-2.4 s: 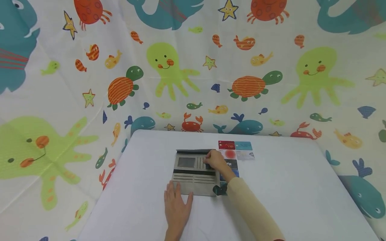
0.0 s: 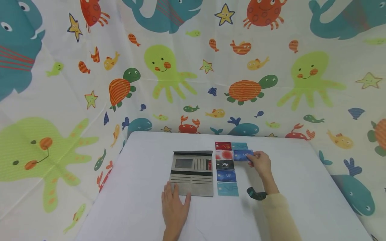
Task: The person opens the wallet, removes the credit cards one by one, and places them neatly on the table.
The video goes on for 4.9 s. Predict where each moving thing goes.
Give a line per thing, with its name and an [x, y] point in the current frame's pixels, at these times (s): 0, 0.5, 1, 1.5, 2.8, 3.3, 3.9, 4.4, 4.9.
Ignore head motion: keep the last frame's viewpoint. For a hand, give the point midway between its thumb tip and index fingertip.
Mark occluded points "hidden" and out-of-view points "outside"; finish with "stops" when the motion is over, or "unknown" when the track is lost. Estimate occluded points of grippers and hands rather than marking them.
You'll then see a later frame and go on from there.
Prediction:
blue VIP card: [243, 155] [244, 165] [244, 166] [243, 166] [247, 163] stops
black credit card: hidden hidden hidden hidden hidden hidden [213, 165] [216, 164] [229, 158]
right hand: [248, 156] [250, 166] [248, 167] [246, 164] [201, 163] [203, 160] [209, 160] [213, 162] [231, 158]

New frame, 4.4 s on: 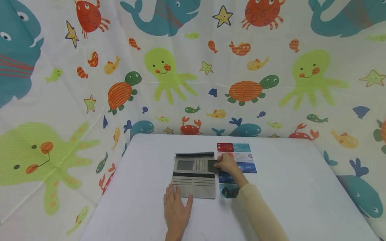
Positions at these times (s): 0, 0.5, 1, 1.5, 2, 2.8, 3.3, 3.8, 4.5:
black credit card: [215, 166] [229, 160] [249, 168] [251, 176] stops
right hand: [214, 164] [232, 160] [253, 166] [256, 173] [255, 174] [224, 159] [205, 161] stops

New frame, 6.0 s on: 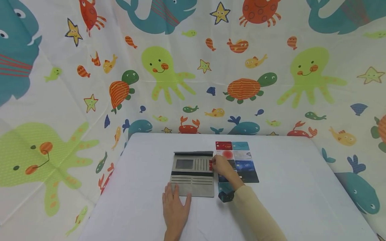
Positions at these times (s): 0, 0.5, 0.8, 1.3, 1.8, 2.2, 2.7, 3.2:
red credit card: [211, 165] [211, 164] [211, 164] [212, 163] [218, 162] [229, 158] [245, 172] hidden
right hand: [209, 164] [208, 164] [207, 162] [208, 160] [219, 157] [233, 155] [251, 172] unknown

